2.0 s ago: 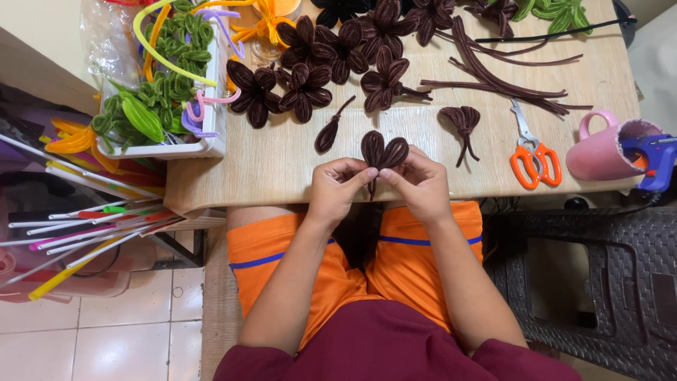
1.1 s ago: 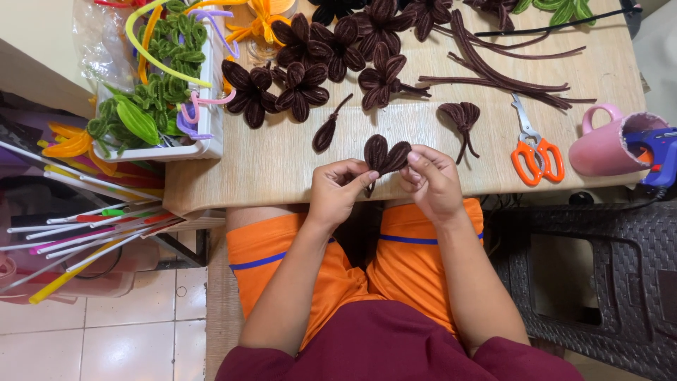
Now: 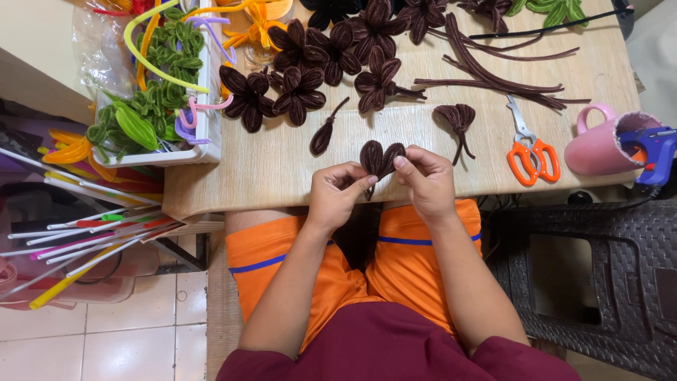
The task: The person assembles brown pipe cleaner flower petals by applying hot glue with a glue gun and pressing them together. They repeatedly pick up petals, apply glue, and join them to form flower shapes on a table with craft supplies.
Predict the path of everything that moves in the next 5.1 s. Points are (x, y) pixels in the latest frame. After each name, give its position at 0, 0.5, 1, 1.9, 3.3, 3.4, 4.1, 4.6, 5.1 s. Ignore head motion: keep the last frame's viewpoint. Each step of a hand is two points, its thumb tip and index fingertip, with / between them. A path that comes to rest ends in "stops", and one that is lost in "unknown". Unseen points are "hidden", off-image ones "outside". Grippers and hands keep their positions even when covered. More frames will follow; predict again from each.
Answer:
brown two-petal pipe cleaner piece: (380, 162) (383, 163) (384, 163) (382, 162) (372, 157) (373, 157) (382, 168) (383, 174) (388, 178)
left hand: (378, 176)/(372, 176) (379, 178)/(375, 176) (378, 177)/(374, 175) (375, 176)/(369, 176) (377, 174)/(370, 174) (376, 174)/(370, 175) (378, 180)/(371, 181) (381, 191)/(374, 189) (383, 199)/(376, 194)
right hand: (396, 158)/(396, 157) (403, 153)/(399, 155) (404, 155)/(401, 155) (406, 158)/(406, 127) (377, 170)/(379, 175) (376, 170)/(377, 175) (378, 162)/(395, 125) (362, 200)/(372, 148) (369, 204)/(372, 143)

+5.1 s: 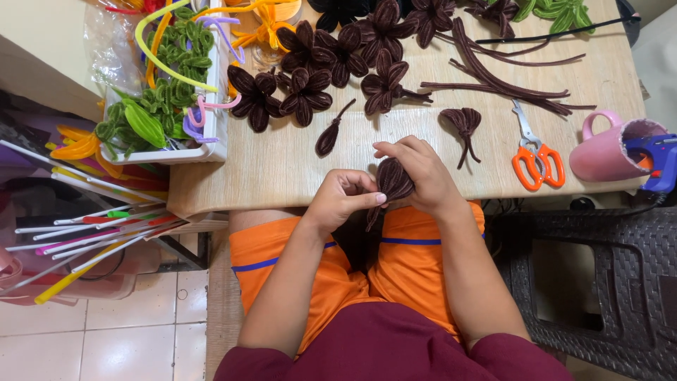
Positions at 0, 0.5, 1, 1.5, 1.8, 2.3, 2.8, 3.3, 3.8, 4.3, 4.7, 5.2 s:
brown two-petal pipe cleaner piece: (392, 180) (372, 152) (420, 125) (440, 119) stops
single brown pipe cleaner petal: (329, 137) (329, 137) (329, 137) (336, 137) (359, 145) (395, 152) (503, 8) stops
brown pipe cleaner flower: (384, 87) (384, 87) (384, 87) (384, 87) (384, 87) (384, 87) (384, 87) (385, 157) (365, 166) (360, 165) (371, 166) (398, 169)
left hand: (387, 201)/(381, 196) (375, 171)/(370, 171) (385, 178)/(376, 157) (329, 160)/(337, 151) (346, 165)/(356, 157) (358, 157)/(365, 147) (357, 154)/(363, 151) (360, 162)/(352, 125) (364, 181)/(363, 184) (374, 177)/(374, 178) (370, 165)/(374, 160) (356, 166)/(365, 165)
right hand: (374, 206)/(377, 145) (394, 170)/(386, 164) (418, 149)/(417, 151) (419, 153)/(424, 139) (379, 172)/(378, 147) (399, 162)/(397, 157) (435, 118)/(456, 99) (397, 151)/(398, 145) (377, 165)/(378, 161) (365, 224)/(365, 150) (361, 177)/(372, 174) (392, 220)/(377, 156)

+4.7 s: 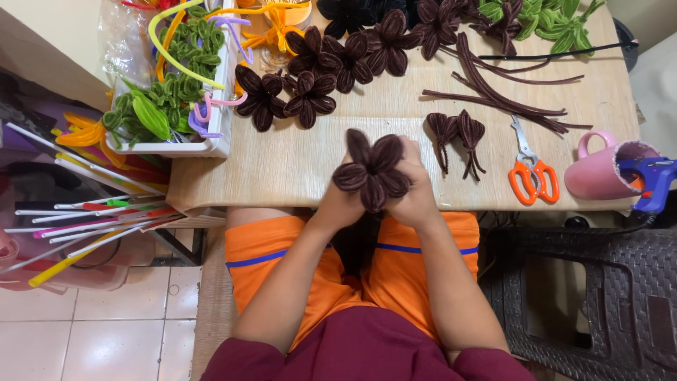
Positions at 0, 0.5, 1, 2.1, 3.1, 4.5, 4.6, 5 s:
brown pipe cleaner flower: (371, 169) (397, 174) (400, 144) (356, 93) (350, 86) stops
brown pipe cleaner flower: (309, 97) (309, 97) (309, 97) (309, 97) (304, 78) (309, 75) stops
dark brown pipe cleaner flower: (260, 96) (260, 96) (260, 96) (260, 96) (261, 79) (274, 84) stops
left hand: (370, 169)/(374, 164) (356, 169)/(365, 168) (358, 160)/(338, 129) (366, 170)/(366, 157) (309, 105)/(306, 84) (307, 110)/(313, 98) (309, 109)/(320, 99) (320, 117)/(333, 113)
right hand: (361, 180)/(371, 178) (388, 224)/(377, 160) (393, 144)/(391, 123) (358, 102)/(373, 94) (362, 105)/(367, 90) (513, 112)/(518, 102) (521, 108)/(519, 108) (495, 94)/(499, 72)

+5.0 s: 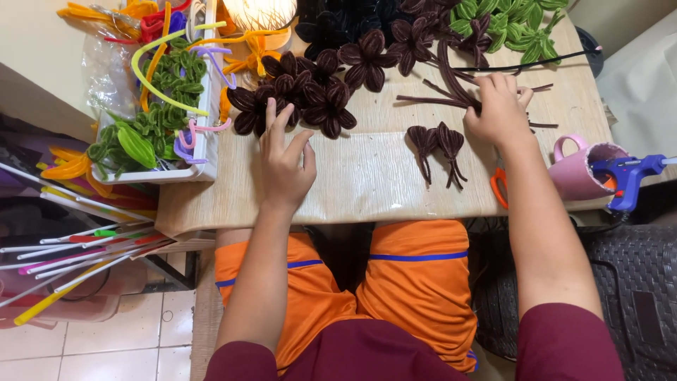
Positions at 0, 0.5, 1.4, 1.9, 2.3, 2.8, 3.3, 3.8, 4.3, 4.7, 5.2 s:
brown two-petal pipe cleaner piece: (422, 141) (422, 141) (422, 141) (422, 141) (450, 128) stops
brown pipe cleaner petal cluster: (450, 142) (450, 142) (450, 142) (450, 142) (474, 127) (478, 122) stops
bunch of brown pipe cleaners: (474, 102) (475, 87) (337, 185) (344, 183) (350, 182) (341, 179) (305, 178) (291, 188) stops
single brown pipe cleaner: hidden hidden hidden hidden hidden hidden (357, 150) (363, 133) (319, 190) (367, 205) (384, 198)
left hand: (301, 139)/(313, 134) (306, 141)/(315, 135) (262, 158)/(250, 141) (354, 187)/(343, 157) (352, 187)/(339, 159) (352, 186)/(337, 159) (299, 185)/(281, 158) (306, 216)/(302, 165) (307, 165)/(327, 179) (357, 188)/(360, 206) (381, 205)/(378, 213)
right hand: (469, 106)/(472, 86) (476, 95)/(484, 94) (349, 191)/(348, 181) (357, 191)/(353, 158) (399, 169)/(408, 142) (375, 171)/(374, 159) (420, 146)/(417, 145) (418, 169)/(436, 151) (377, 215)/(387, 207) (422, 172)/(413, 173) (393, 169)/(384, 161)

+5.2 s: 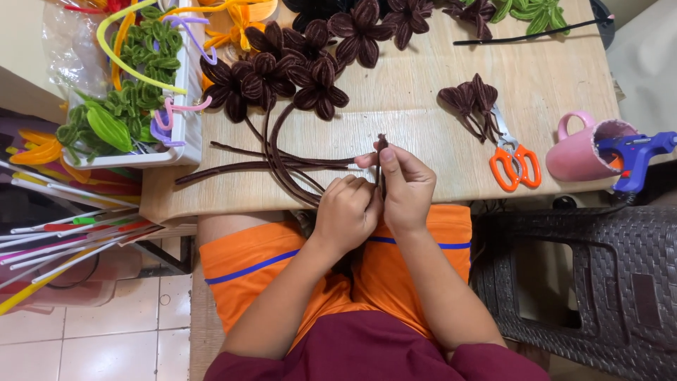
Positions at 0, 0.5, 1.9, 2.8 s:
single brown pipe cleaner: (379, 180) (368, 175) (327, 170) (342, 163)
left hand: (376, 188)/(373, 196) (354, 172)/(364, 158) (294, 133)/(299, 128) (311, 127)/(319, 126)
right hand: (388, 150)/(379, 141) (362, 167)/(357, 164) (350, 191)/(354, 222) (366, 196)/(367, 220)

